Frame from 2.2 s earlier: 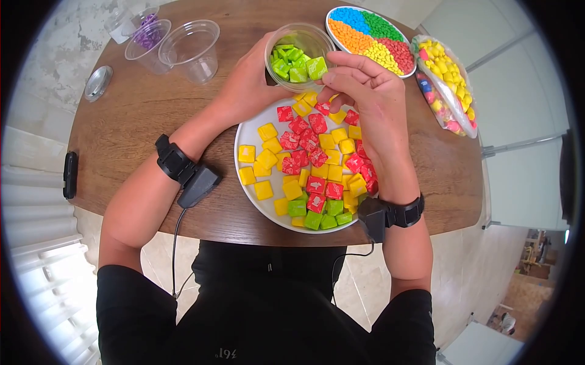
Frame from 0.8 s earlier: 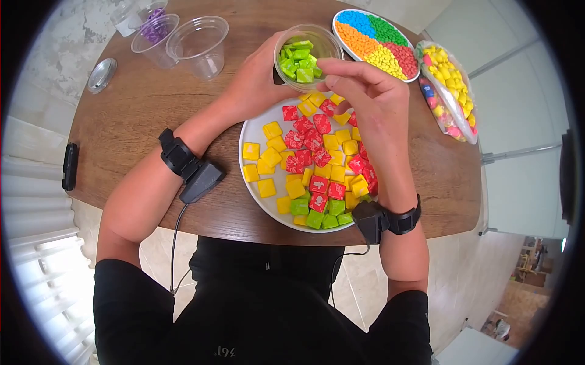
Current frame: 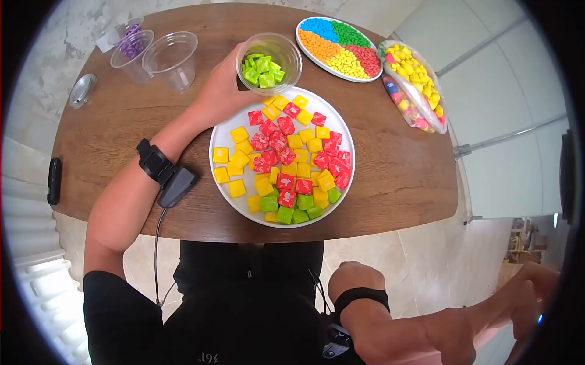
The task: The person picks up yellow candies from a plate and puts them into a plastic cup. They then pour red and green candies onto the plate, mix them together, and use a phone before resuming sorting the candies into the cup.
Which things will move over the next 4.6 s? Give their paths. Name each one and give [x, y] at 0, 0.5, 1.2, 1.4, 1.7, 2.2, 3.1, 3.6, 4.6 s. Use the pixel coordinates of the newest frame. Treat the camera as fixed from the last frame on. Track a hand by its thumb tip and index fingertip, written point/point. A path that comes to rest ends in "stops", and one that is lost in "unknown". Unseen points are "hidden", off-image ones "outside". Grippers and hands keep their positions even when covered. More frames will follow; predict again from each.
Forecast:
green wrapped square candy: [269, 204] [269, 204] [269, 204] [269, 204] [268, 202] [270, 173] [286, 74] [293, 77] [291, 78]

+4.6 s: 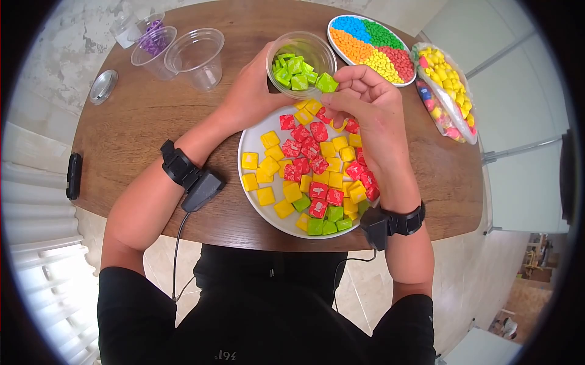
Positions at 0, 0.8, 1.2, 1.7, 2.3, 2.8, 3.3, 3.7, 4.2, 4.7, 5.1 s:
clear plastic cup of green candies: [301, 65] [301, 65] [301, 65] [302, 65] [301, 66] [302, 66] [301, 65] [301, 64] [301, 64] [299, 66] [286, 66]
green wrapped square candy: [326, 83] [326, 81] [322, 84] [315, 89] [318, 130] [309, 62] [309, 63] [308, 63] [308, 62] hidden hidden
green wrapped square candy: [301, 203] [301, 203] [301, 203] [301, 203] [301, 203] [301, 203] [301, 203] [301, 203] [299, 204] [294, 205] [297, 188]
right hand: [326, 96]/[329, 80] [321, 97]/[329, 77] [321, 97]/[324, 77] [321, 99]/[317, 84] [327, 113]/[313, 116] [326, 89]/[317, 76] [312, 124]/[313, 128] [306, 175]/[318, 169] [306, 205]/[313, 194] [300, 208]/[305, 193] [303, 207]/[301, 183]

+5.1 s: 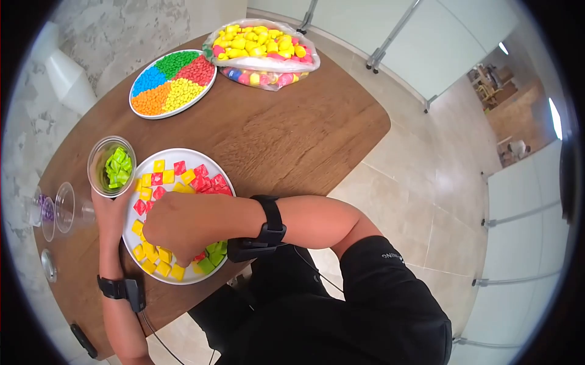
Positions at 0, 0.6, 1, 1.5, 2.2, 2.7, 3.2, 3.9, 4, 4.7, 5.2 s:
green wrapped square candy: [166, 248] [148, 228] [139, 187] [130, 181] [118, 173] [115, 179] [111, 185] [110, 193] [109, 196] [112, 198] [112, 191]
right hand: [189, 254]/[175, 239] [157, 241]/[161, 216] [144, 200]/[150, 177] [131, 197]/[137, 177] [128, 182]/[131, 169] [125, 169]/[124, 176] [120, 176]/[121, 178] [122, 197]/[109, 185] [122, 202]/[108, 191] [125, 204]/[114, 190] [120, 198]/[115, 185]

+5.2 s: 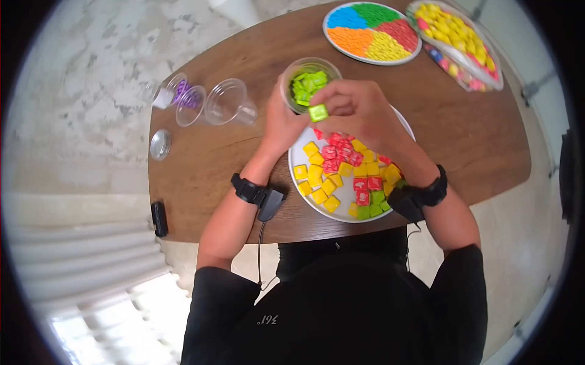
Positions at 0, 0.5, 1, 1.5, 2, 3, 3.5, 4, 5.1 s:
green wrapped square candy: [318, 112] [323, 110] [323, 110] [321, 109] [324, 110] [330, 111] [325, 103] [320, 102] [321, 100]
right hand: [322, 122]/[316, 106] [327, 122]/[322, 108] [326, 120]/[321, 105] [326, 121]/[321, 104] [327, 114]/[321, 106] [334, 101]/[324, 107] [335, 103]/[322, 99] [325, 111]/[318, 98] [330, 109]/[321, 94]

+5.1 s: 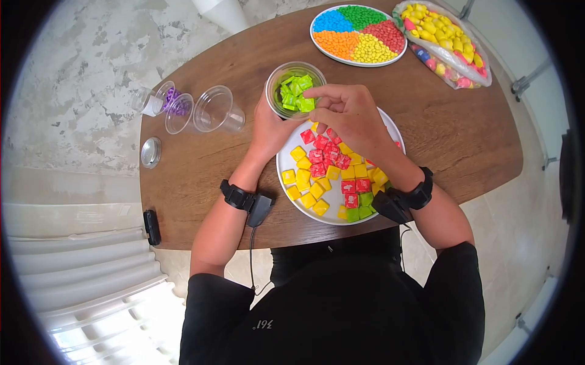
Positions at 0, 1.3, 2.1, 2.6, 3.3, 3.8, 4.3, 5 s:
green wrapped square candy: hidden hidden [386, 189] [385, 187] [385, 185] [351, 145] [317, 103] [316, 104]
right hand: [315, 113]/[306, 98] [317, 110]/[309, 102] [368, 161]/[368, 153] [371, 210]/[377, 203] [389, 191]/[396, 185] [357, 151]/[367, 149] [327, 100]/[324, 98] [327, 109]/[315, 101]

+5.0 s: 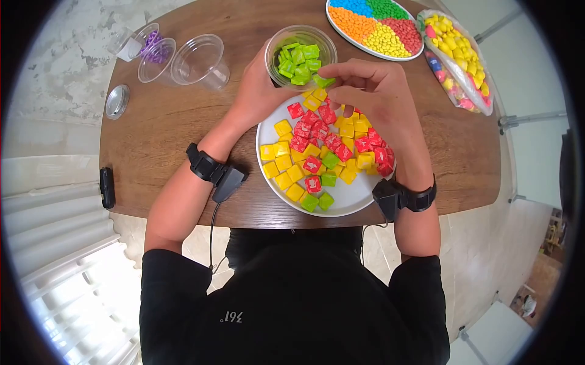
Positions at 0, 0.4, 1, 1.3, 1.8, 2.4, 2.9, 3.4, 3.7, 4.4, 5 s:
green wrapped square candy: [330, 160] [330, 160] [330, 160] [330, 160] [330, 160] [330, 160] [331, 163] [317, 122] [314, 102] [324, 124] hidden
right hand: [334, 88]/[321, 76] [324, 82]/[317, 75] [333, 78]/[329, 74] [340, 76]/[328, 74] [335, 78]/[322, 73] [329, 109]/[326, 105] [342, 167]/[335, 153] [325, 119]/[323, 119] [325, 97]/[318, 105] [331, 116]/[333, 124] [319, 110]/[323, 114]

